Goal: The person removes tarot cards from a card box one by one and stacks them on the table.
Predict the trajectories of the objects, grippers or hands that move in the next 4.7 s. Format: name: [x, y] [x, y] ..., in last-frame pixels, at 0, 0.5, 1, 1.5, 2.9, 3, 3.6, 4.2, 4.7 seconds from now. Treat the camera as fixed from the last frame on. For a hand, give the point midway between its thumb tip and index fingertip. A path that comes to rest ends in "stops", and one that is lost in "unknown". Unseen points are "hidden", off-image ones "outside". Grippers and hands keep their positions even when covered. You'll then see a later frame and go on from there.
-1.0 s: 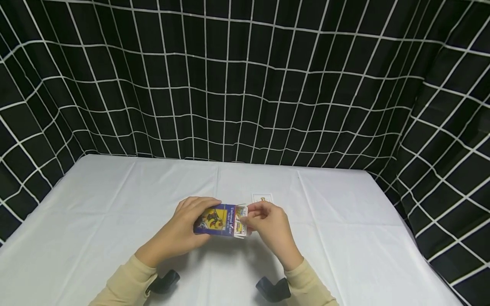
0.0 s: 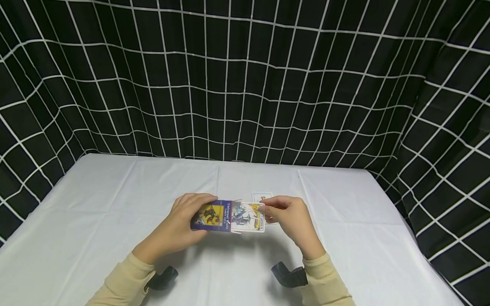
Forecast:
white tarot card with a knight on horseback: [244, 217] [252, 216] [259, 218] [269, 206] [266, 200] [266, 201] [265, 204] stops
right hand: [270, 201] [280, 200] [287, 205] [296, 198] [286, 208] [285, 209] [283, 211] [285, 215] [285, 215]

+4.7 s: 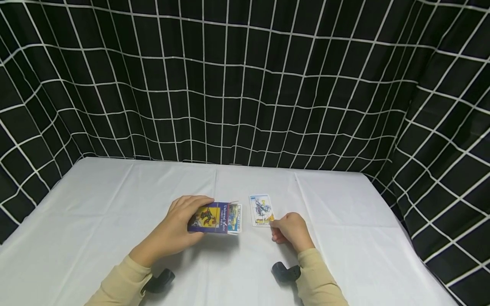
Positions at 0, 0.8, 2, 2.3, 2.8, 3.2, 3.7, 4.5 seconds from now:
right hand: [282, 218] [282, 218] [271, 200] [269, 199] [269, 199] [267, 190] [262, 201] [255, 209]

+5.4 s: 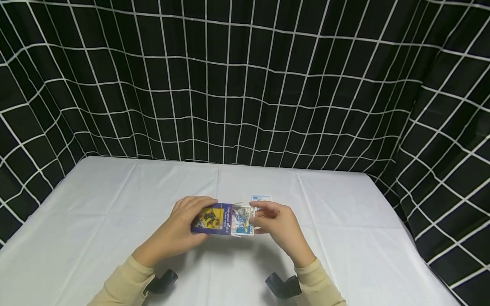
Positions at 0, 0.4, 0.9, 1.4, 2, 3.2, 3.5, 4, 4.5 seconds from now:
blue tarot card with a throned queen: [242, 221] [245, 222] [250, 220] [260, 216] [274, 202] [267, 202] [264, 206] stops
right hand: [261, 207] [266, 207] [275, 204] [287, 201] [300, 199] [285, 210] [281, 212] [282, 216] [283, 217]

